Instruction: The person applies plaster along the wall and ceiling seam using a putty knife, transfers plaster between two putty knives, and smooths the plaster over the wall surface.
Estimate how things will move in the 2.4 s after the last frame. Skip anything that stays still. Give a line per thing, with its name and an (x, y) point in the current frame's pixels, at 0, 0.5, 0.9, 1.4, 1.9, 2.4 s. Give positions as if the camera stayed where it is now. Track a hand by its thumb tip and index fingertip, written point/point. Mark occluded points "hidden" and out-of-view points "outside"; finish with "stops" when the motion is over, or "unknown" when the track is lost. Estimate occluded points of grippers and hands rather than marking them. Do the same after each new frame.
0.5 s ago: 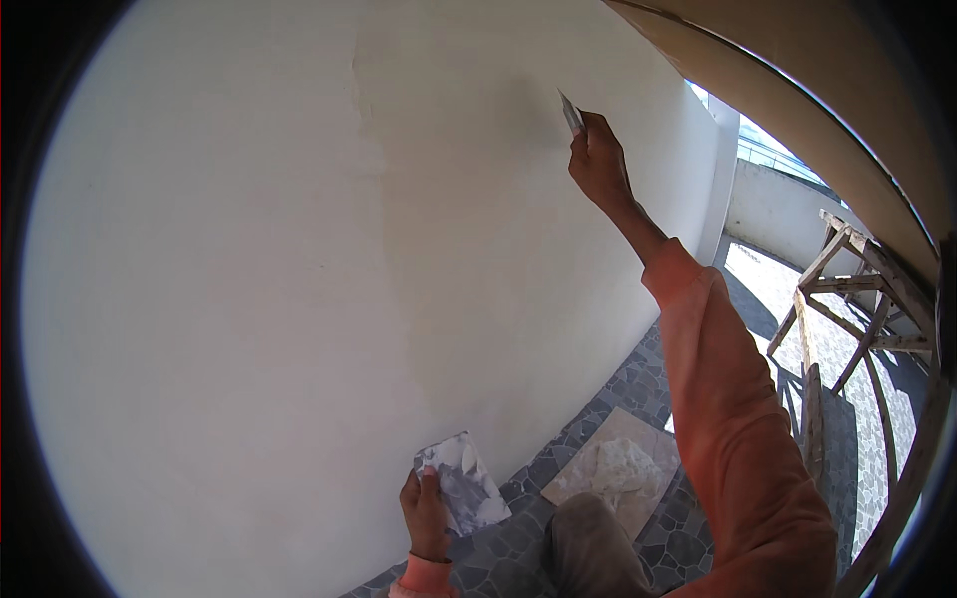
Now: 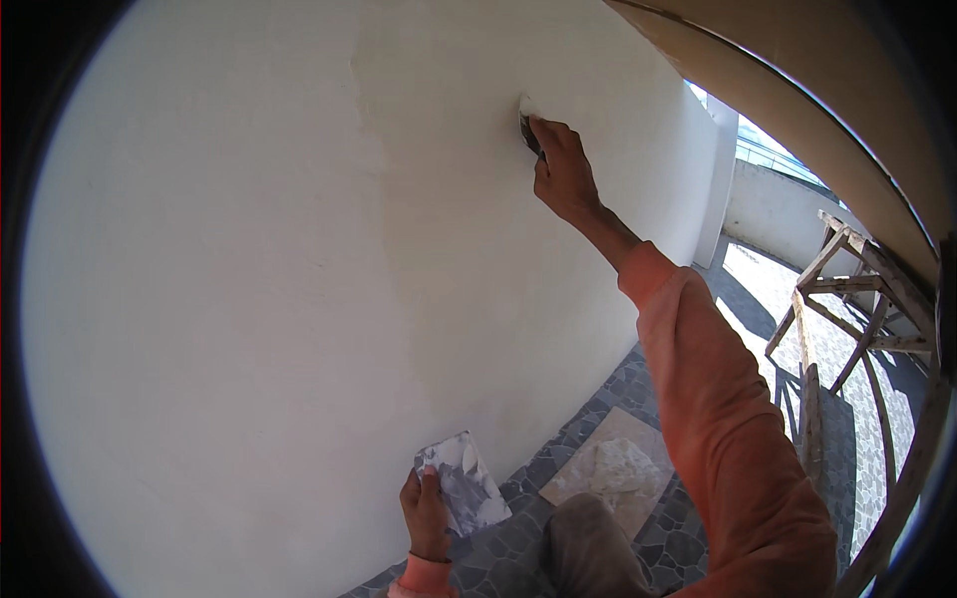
narrow putty knife: (529, 127) (538, 117) (572, 124) (573, 102) (512, 140) (563, 78)
right hand: (546, 160)/(533, 116) (550, 153)/(546, 111) (570, 147)/(570, 122) (575, 122)/(571, 100) (533, 167)/(515, 128) (570, 100)/(564, 77)

